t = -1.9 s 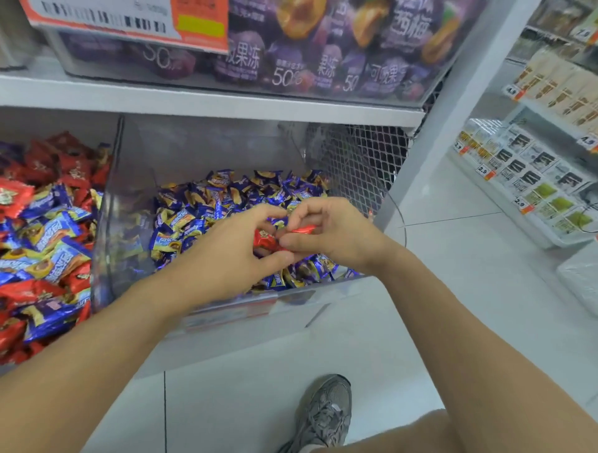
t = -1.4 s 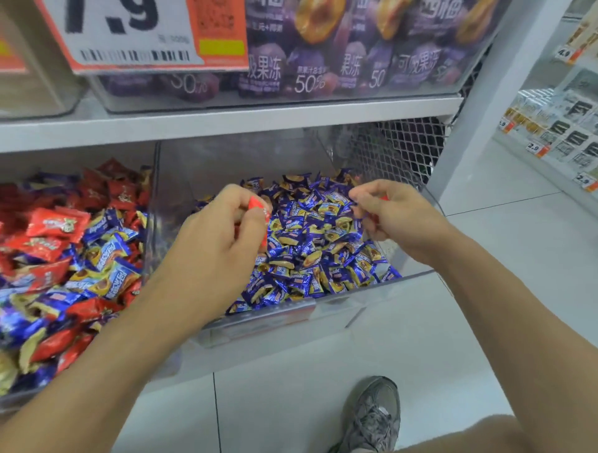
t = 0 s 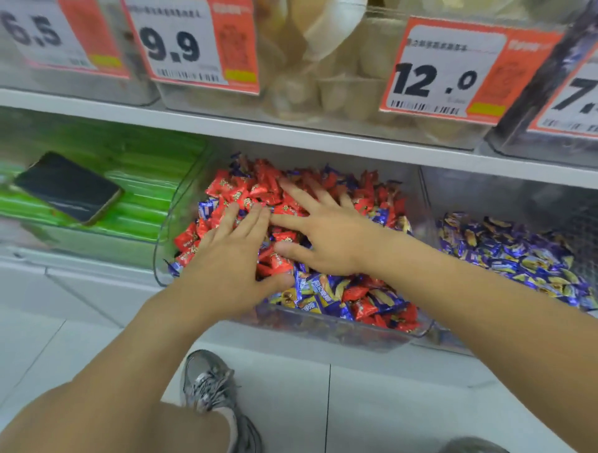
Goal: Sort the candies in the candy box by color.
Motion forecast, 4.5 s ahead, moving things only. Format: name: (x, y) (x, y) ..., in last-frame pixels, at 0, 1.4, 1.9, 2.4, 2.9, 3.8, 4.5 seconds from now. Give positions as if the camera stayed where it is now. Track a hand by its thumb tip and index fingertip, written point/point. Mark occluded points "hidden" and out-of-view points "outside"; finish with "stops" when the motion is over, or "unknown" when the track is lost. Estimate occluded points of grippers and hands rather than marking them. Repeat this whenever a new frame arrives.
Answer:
bunch of blue wrapped candies: hidden hidden hidden (307, 222) (306, 277) (324, 234) hidden
left hand: (295, 277)/(267, 205) (302, 283)/(313, 259) (307, 276)/(311, 268) (304, 223)/(296, 231) (328, 295)/(319, 285) (341, 235)/(339, 245) (538, 295)/(523, 242)
right hand: (277, 246)/(262, 213) (368, 248)/(351, 238) (312, 293)/(316, 268) (365, 238)/(372, 225) (355, 259)/(336, 249) (397, 217)/(398, 235) (550, 239)/(535, 217)

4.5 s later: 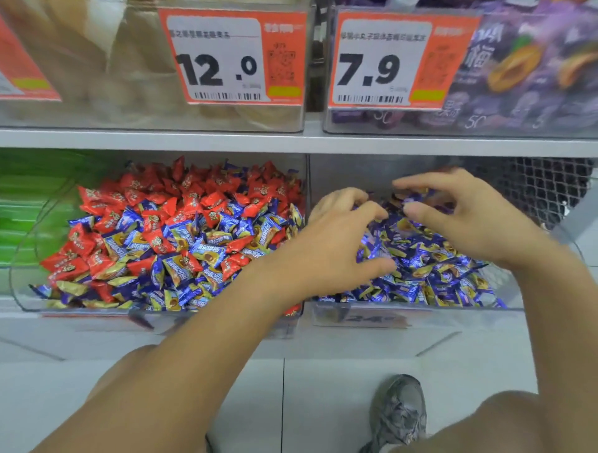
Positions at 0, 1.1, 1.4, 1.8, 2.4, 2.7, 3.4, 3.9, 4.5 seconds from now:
bunch of blue wrapped candies: hidden hidden (143, 223) (155, 223) (173, 222) (179, 222) (194, 224) (295, 174) hidden
bunch of blue wrapped candies: hidden hidden hidden hidden (213, 218) (241, 211) (270, 211) (342, 192) hidden
left hand: (393, 261)/(384, 213) (187, 264)/(176, 257) (149, 224)/(153, 209) (184, 236)/(201, 219) (165, 224)/(171, 231) (219, 271)/(221, 232) (208, 226)/(209, 220) (309, 168)/(309, 169) (285, 238)/(310, 204)
right hand: (405, 207)/(390, 188) (187, 291)/(188, 229) (205, 276)/(197, 230) (202, 281)/(190, 250) (201, 228)/(212, 219) (233, 218)/(245, 202) (256, 218)/(270, 213) (329, 201)/(337, 200) (395, 221)/(370, 196)

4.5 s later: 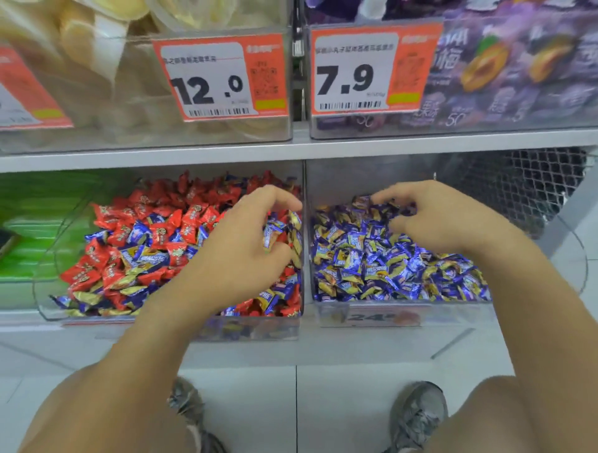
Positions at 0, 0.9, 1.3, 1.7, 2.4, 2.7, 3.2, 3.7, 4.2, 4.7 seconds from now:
bunch of blue wrapped candies: hidden hidden (202, 273) (210, 278) (183, 279) (198, 277) (148, 232) (196, 219) (288, 205) hidden
bunch of blue wrapped candies: hidden hidden (259, 237) (244, 251) (249, 273) (255, 249) (241, 258) (243, 220) (356, 201) hidden
left hand: (281, 240)/(303, 206) (241, 262)/(237, 250) (199, 281)/(218, 262) (215, 298)/(220, 271) (204, 303)/(205, 286) (212, 300)/(210, 273) (182, 234)/(178, 239) (219, 208)/(227, 220) (315, 195)/(314, 197) (336, 231)/(347, 223)
right hand: (389, 219)/(364, 196) (260, 265)/(246, 240) (255, 244)/(240, 225) (246, 250)/(227, 254) (234, 293)/(223, 278) (250, 256)/(220, 244) (226, 262)/(228, 265) (239, 212)/(235, 208) (335, 200)/(335, 190) (403, 200)/(413, 180)

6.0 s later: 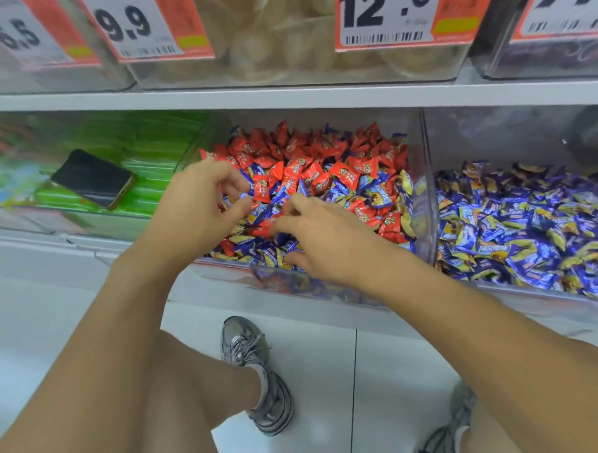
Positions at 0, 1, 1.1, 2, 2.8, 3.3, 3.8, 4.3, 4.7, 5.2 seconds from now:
bunch of blue wrapped candies: hidden (213, 206) (214, 204) (239, 229) (224, 229) (213, 230) (218, 214) (330, 180) (465, 163) hidden
bunch of blue wrapped candies: hidden (287, 229) (290, 234) (291, 247) (319, 191) (292, 245) (307, 222) (384, 208) (569, 172) hidden
left hand: (252, 200)/(247, 192) (232, 216)/(229, 206) (232, 212)/(227, 205) (248, 233)/(254, 225) (254, 246)/(249, 232) (245, 233)/(241, 238) (247, 213)/(242, 222) (366, 174)/(353, 172) (472, 167)/(483, 152) (441, 191)/(437, 186)
right hand: (279, 252)/(266, 225) (289, 233)/(276, 223) (286, 238)/(262, 232) (279, 256)/(264, 254) (311, 196)/(290, 178) (290, 249)/(252, 258) (284, 241)/(275, 230) (363, 209)/(356, 179) (528, 178)/(536, 158) (536, 170)/(530, 167)

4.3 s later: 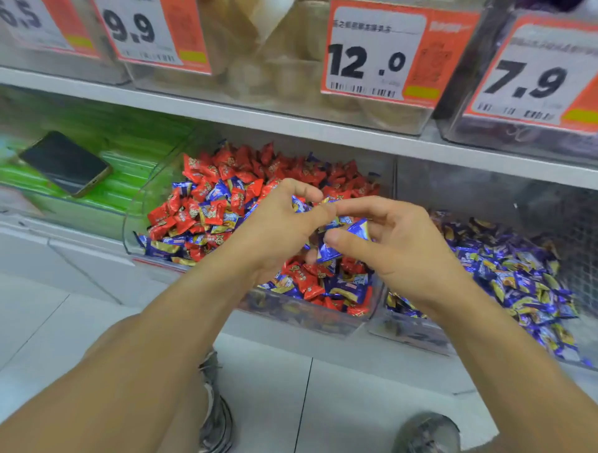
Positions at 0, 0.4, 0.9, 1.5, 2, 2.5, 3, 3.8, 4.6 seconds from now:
bunch of blue wrapped candies: (301, 205) (421, 209) hidden hidden hidden hidden hidden hidden hidden
bunch of blue wrapped candies: (344, 237) (504, 231) hidden hidden hidden hidden hidden hidden hidden
bunch of blue wrapped candies: hidden hidden hidden hidden hidden (255, 208) (259, 195) (262, 232) (265, 235)
bunch of blue wrapped candies: hidden hidden hidden hidden hidden (317, 222) (341, 213) (337, 222) (336, 213)
left hand: (335, 204)/(323, 201) (427, 214)/(437, 202) (399, 231)/(396, 226) (248, 247)/(254, 214) (268, 249)/(264, 195) (269, 219)/(253, 212) (279, 193)/(274, 202) (276, 252)/(272, 237) (282, 261)/(277, 247)
right hand: (324, 235)/(324, 208) (472, 231)/(480, 214) (479, 225)/(476, 222) (298, 241)/(300, 214) (270, 239)/(275, 200) (301, 225)/(298, 211) (326, 217)/(314, 211) (321, 229)/(319, 216) (328, 220)/(318, 183)

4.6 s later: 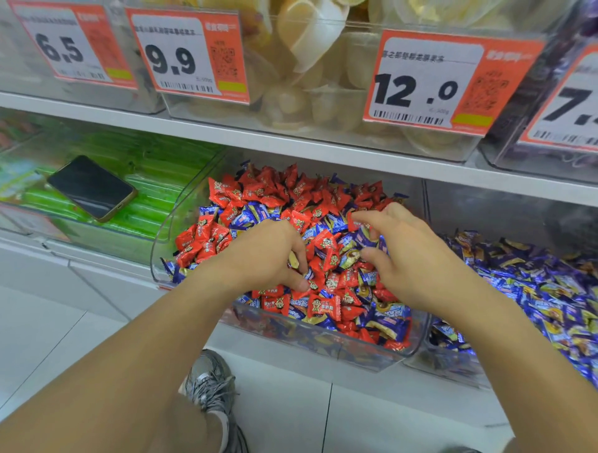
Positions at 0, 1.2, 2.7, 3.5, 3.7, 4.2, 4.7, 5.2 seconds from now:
bunch of blue wrapped candies: (294, 261) (296, 222) (536, 266) hidden hidden hidden hidden hidden
bunch of blue wrapped candies: (369, 238) (366, 240) (573, 269) hidden hidden hidden hidden hidden
bunch of blue and red candies: hidden hidden hidden hidden hidden (316, 235) (352, 244) (357, 231)
left hand: (313, 289)/(306, 273) (314, 233)/(309, 229) (577, 294)/(575, 254) (347, 272)/(336, 263) (313, 269)/(305, 264) (303, 234)/(297, 204) (311, 258)/(308, 217) (340, 261)/(333, 236)
right hand: (361, 246)/(349, 208) (352, 253)/(354, 244) (566, 247)/(550, 235) (371, 258)/(359, 234) (340, 253)/(342, 210) (300, 260)/(296, 205) (335, 267)/(325, 252) (339, 240)/(332, 216)

